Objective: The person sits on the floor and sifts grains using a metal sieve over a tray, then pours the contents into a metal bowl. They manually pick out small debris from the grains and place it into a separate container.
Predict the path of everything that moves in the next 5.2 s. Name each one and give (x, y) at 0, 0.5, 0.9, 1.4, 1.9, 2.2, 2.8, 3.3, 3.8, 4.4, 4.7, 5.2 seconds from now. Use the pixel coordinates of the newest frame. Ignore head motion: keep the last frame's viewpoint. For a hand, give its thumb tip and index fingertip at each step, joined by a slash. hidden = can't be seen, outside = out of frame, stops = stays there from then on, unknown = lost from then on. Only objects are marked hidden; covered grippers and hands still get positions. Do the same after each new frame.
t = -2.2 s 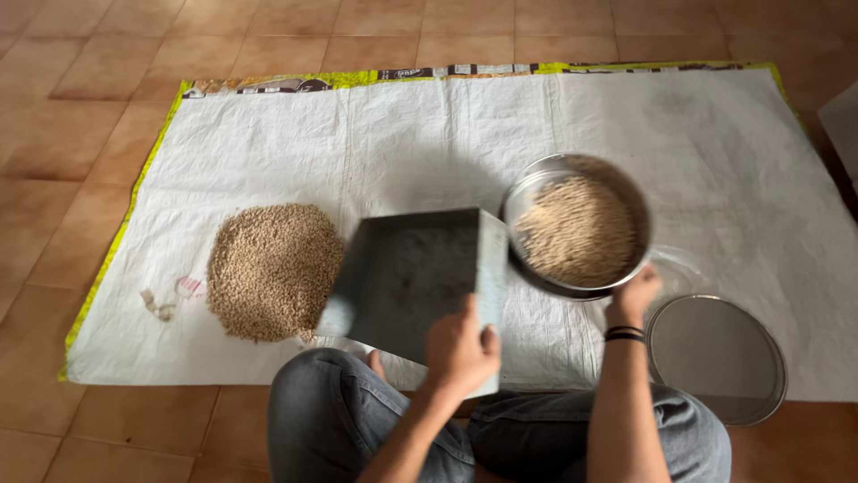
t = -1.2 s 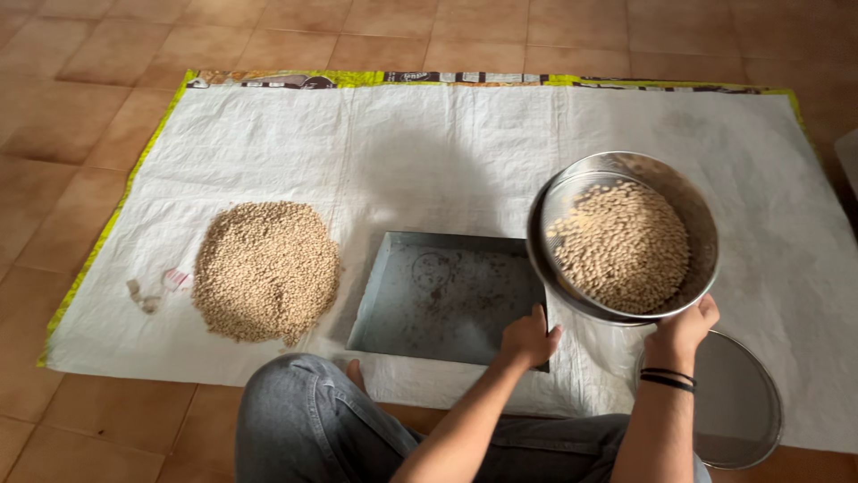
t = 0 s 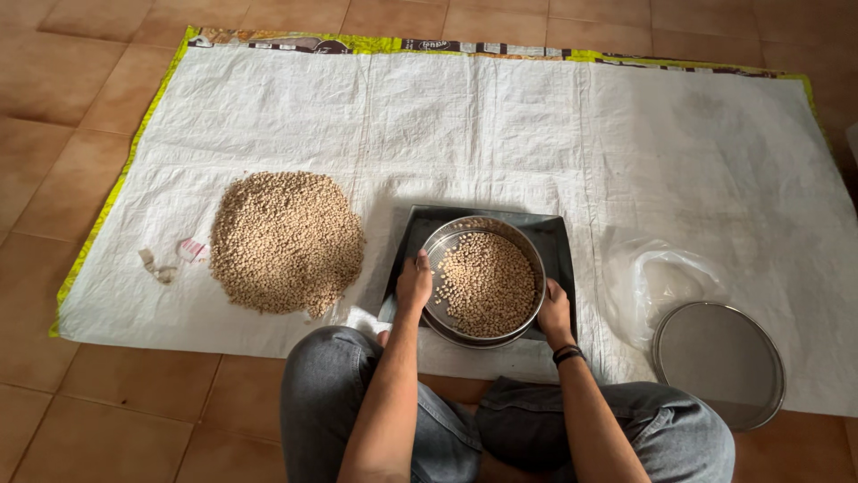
round metal sieve with grains: (481, 278) (486, 282) (485, 276) (452, 229) (437, 202) (429, 189) (426, 185) (426, 184) (426, 192) (455, 223) (484, 249) (507, 289)
round steel plate: (479, 290) (483, 296) (483, 304) (495, 328) (539, 277) (531, 243) (516, 246) (575, 240) (626, 198) (600, 196) stops
left hand: (423, 250)/(417, 259) (427, 260)/(422, 272) (424, 265)/(423, 268) (383, 232)/(377, 247) (374, 224)/(375, 237) (370, 219)/(372, 231) (367, 219)/(372, 225) (369, 217)/(372, 223) (367, 223)/(370, 228) (388, 233)/(387, 243) (418, 249)/(414, 255) (444, 281)/(436, 281)
right hand: (537, 286)/(535, 281) (547, 288)/(539, 289) (550, 294)/(547, 291) (562, 307)/(564, 291) (589, 289)/(605, 261) (581, 268)/(581, 230) (568, 279)/(554, 247) (641, 274)/(658, 257) (659, 252)/(685, 253) (613, 240)/(635, 239) (607, 241)/(608, 226) (564, 289)/(568, 274)

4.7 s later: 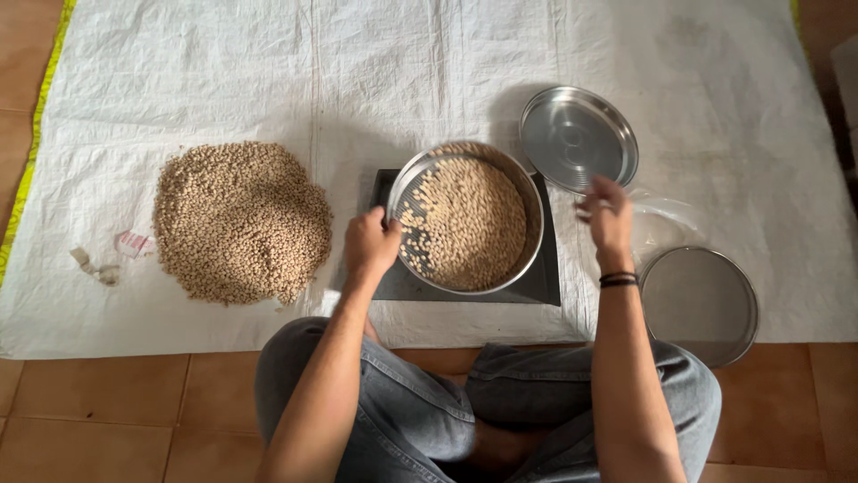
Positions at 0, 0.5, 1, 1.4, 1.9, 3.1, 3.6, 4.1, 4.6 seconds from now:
round metal sieve with grains: (465, 217) (491, 255) (482, 243) (489, 243) (464, 242) (461, 249) (460, 252) stops
round steel plate: (578, 140) (578, 140) (578, 140) (578, 140) (578, 140) (578, 140) (578, 140) (598, 143) (473, 209)
left hand: (394, 223)/(391, 230) (425, 252)/(417, 252) (419, 239)/(414, 239) (423, 244)/(422, 249) (404, 233)/(397, 233) (403, 249)/(395, 239) (398, 258)/(390, 232) (407, 235)/(397, 210) (385, 184)/(400, 181)
right hand: (593, 198)/(594, 181) (551, 252)/(554, 235) (546, 245)/(554, 223) (554, 243)/(558, 225) (527, 257)/(535, 235) (523, 257)/(532, 234) (526, 242)/(529, 232) (594, 187)/(589, 186) (543, 278)/(524, 267)

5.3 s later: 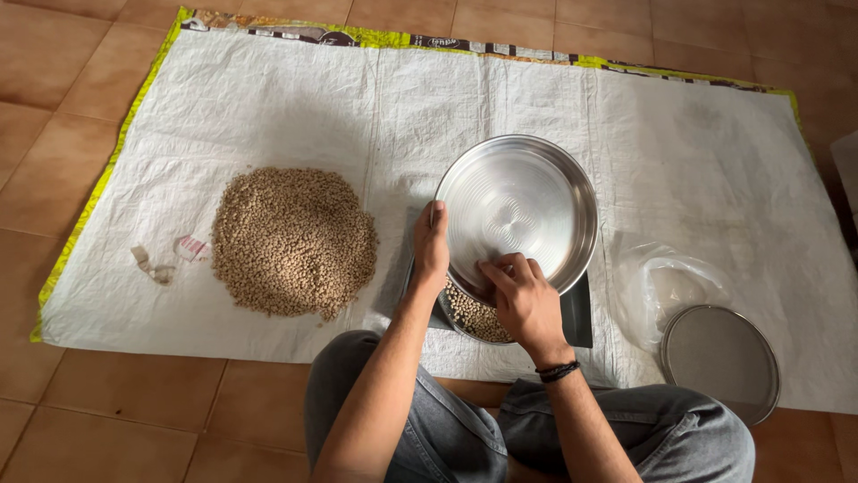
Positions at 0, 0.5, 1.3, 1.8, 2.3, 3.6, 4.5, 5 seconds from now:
round metal sieve with grains: (491, 291) (491, 291) (491, 291) (491, 291) (486, 283) (557, 273) (540, 260) (528, 259)
round steel plate: (515, 219) (510, 215) (494, 201) (458, 189) (441, 185) (413, 191) (317, 192) (336, 203)
left hand: (437, 203)/(444, 226) (435, 200)/(444, 217) (426, 192)/(434, 202) (394, 194)/(404, 200) (376, 200)/(380, 194) (335, 209)/(345, 197) (274, 222)/(264, 222) (287, 235)/(262, 245)
right hand: (503, 279)/(483, 265) (553, 296)/(536, 275) (596, 346)/(584, 319) (554, 306)/(558, 304) (529, 300)/(551, 292) (613, 307)/(607, 302) (587, 298)/(583, 290) (575, 293)/(575, 281)

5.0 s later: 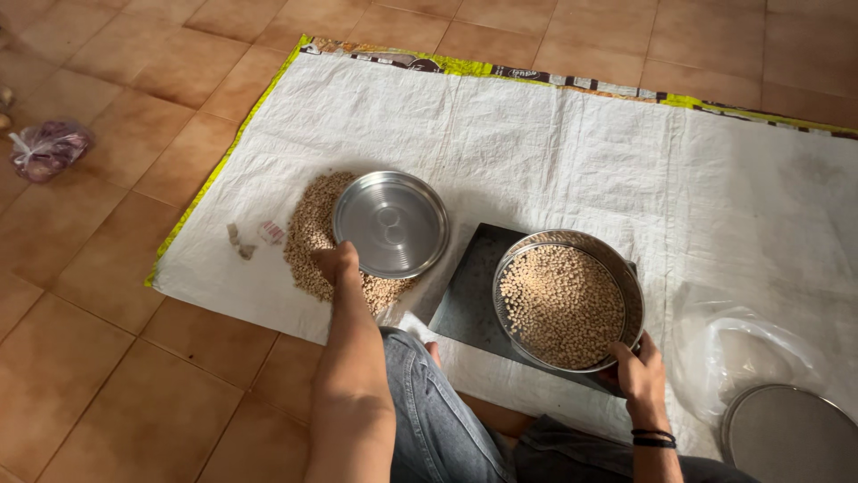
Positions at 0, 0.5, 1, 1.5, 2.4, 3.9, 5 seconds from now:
round metal sieve with grains: (568, 301) (564, 312) (571, 318) (575, 318) (559, 311) (556, 318) (550, 303)
left hand: (344, 248)/(323, 254) (507, 274)/(499, 260) (508, 281)/(507, 273) (516, 283)/(514, 278) (494, 264)/(496, 271) (501, 271)/(490, 280) (483, 258)/(487, 266)
right hand: (614, 343)/(618, 331) (627, 351)/(624, 329) (631, 337)/(638, 315) (641, 337)/(642, 310) (624, 332)/(632, 309) (611, 338)/(621, 316) (616, 324)/(622, 307)

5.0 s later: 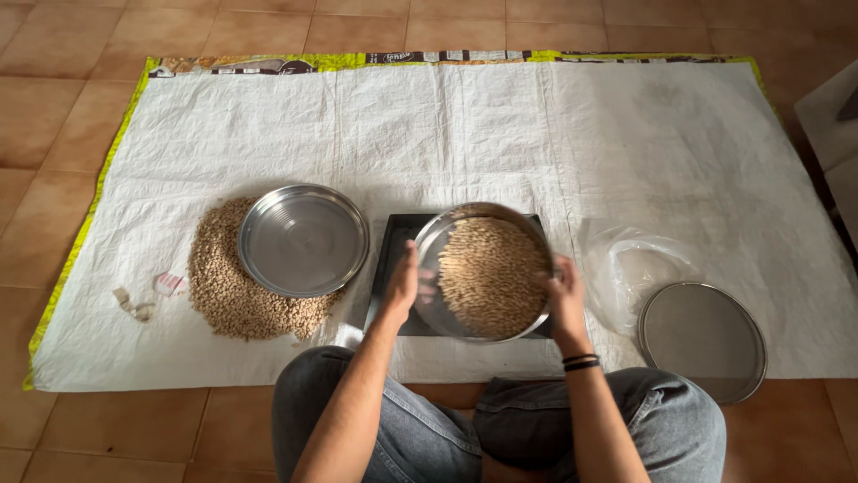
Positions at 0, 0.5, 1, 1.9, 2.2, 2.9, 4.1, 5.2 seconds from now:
round metal sieve with grains: (483, 271) (480, 274) (491, 276) (511, 280) (497, 277) (501, 275) (527, 267) (520, 267)
left hand: (409, 244)/(418, 251) (404, 240)/(412, 249) (425, 252)/(426, 267) (442, 259)/(445, 264) (420, 253)/(432, 258) (426, 253)/(432, 260) (443, 253)/(453, 250) (432, 252)/(445, 256)
right hand: (543, 276)/(546, 258) (539, 278)/(544, 260) (547, 277)/(551, 264) (583, 265)/(560, 260) (562, 267)/(556, 262) (565, 265)/(559, 259) (585, 265)/(580, 258) (571, 271)/(570, 261)

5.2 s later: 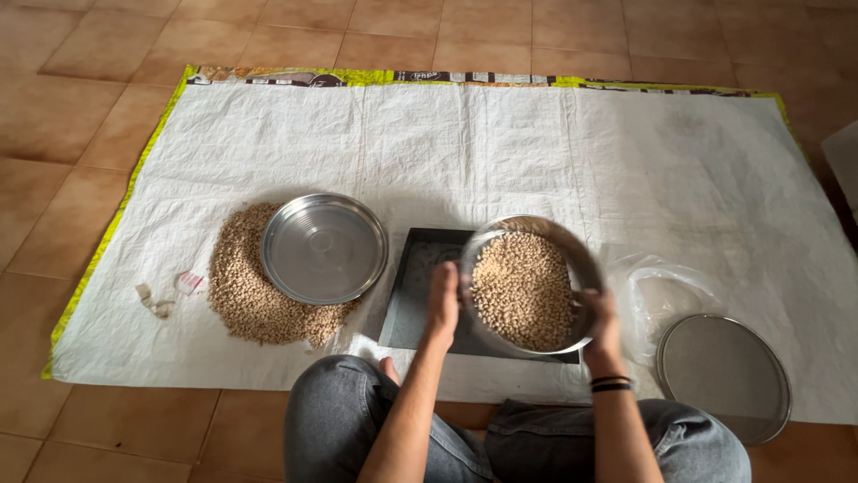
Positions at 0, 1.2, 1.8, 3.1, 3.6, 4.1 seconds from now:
round metal sieve with grains: (532, 287) (488, 285) (524, 285) (498, 289) (519, 273) (513, 287)
left hand: (446, 267)/(458, 272) (407, 267)/(420, 270) (447, 269)/(457, 271) (432, 267)/(430, 272) (366, 233)/(361, 223) (307, 281)/(289, 278)
right hand: (584, 294)/(582, 285) (545, 297)/(551, 286) (585, 293)/(586, 284) (545, 313)/(550, 285) (558, 316)/(560, 299) (562, 312)/(561, 295)

